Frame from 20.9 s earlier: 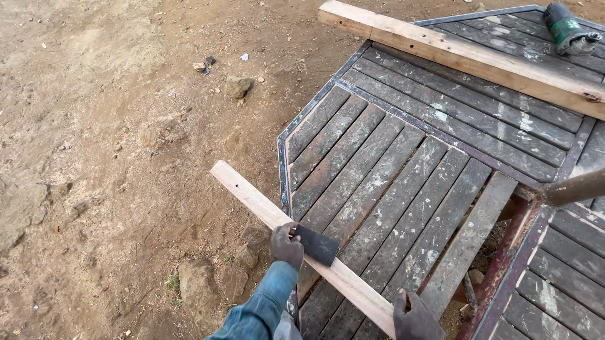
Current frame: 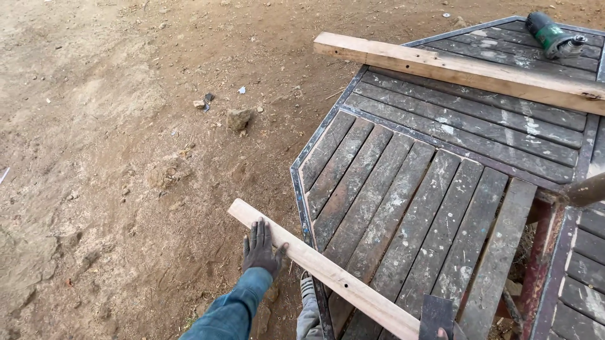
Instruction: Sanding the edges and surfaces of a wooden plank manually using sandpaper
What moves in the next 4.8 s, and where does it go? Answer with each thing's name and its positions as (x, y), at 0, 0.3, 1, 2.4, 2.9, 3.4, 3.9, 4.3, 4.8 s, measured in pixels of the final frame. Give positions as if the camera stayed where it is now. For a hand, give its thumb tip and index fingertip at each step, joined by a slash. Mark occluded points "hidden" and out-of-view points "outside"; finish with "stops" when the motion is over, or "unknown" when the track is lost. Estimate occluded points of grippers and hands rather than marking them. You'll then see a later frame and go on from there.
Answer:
narrow pale wooden plank: (340, 281) (346, 287) (369, 301) (363, 296) (355, 286) (344, 280) (347, 281) (348, 282) (321, 261)
dark sandpaper piece: hidden (438, 327) outside (413, 333) (405, 334) (375, 306) (389, 318) (389, 320) (334, 278)
left hand: (285, 244)/(266, 222) (333, 285)/(314, 255) outside (323, 269)/(300, 232) (309, 254)/(275, 216) (310, 259)/(266, 215) stops

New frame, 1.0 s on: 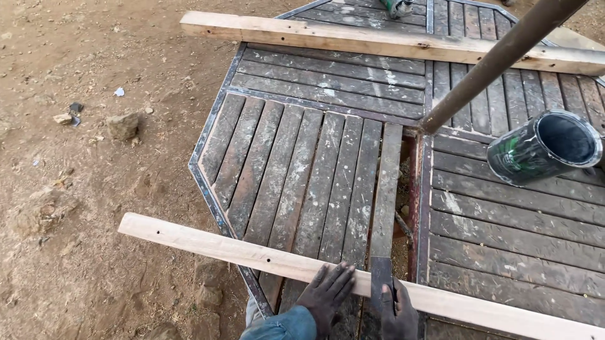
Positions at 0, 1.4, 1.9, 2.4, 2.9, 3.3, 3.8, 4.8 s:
narrow pale wooden plank: (293, 266) (285, 264) (278, 258) (264, 256) (269, 257) (269, 257) (239, 247) (233, 244)
dark sandpaper piece: (381, 282) (334, 278) (327, 282) (297, 268) (311, 274) (311, 275) (254, 259) (243, 250)
left hand: (345, 319)/(355, 277) (243, 254)/(210, 227) (229, 245)/(183, 220) (229, 249)/(170, 221) stops
right hand: (386, 288)/(393, 277) (352, 300)/(335, 283) (342, 300)/(327, 282) (314, 291)/(293, 270) (327, 295)/(310, 282) (335, 296)/(309, 281) (273, 277)/(252, 262) (254, 271)/(241, 252)

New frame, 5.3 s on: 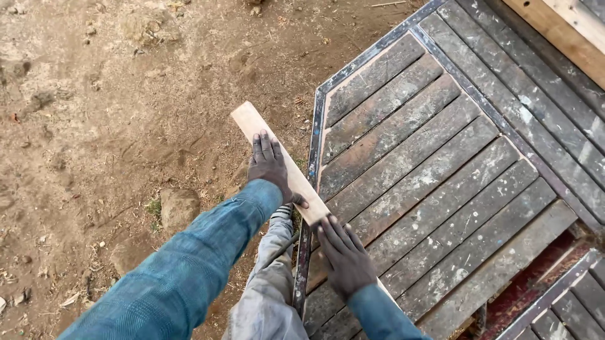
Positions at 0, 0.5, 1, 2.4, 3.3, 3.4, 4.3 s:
narrow pale wooden plank: (315, 210) (329, 230) (335, 238) (341, 249) (316, 214) (318, 214) (343, 243)
dark sandpaper piece: (320, 226) (347, 244) (362, 277) (369, 252) (356, 268) (356, 258) (326, 214)
left hand: (307, 207)/(273, 140) (307, 205)/(275, 139) (309, 209)/(275, 139) (307, 209)/(273, 138) (355, 276)/(351, 246) (345, 278)/(347, 241) (326, 221)/(323, 209)
right hand: (318, 254)/(318, 226) (346, 269)/(348, 241) (361, 306)/(361, 278) (363, 276)/(370, 250) (365, 290)/(360, 267) (359, 273)/(360, 257) (393, 268)/(386, 278)

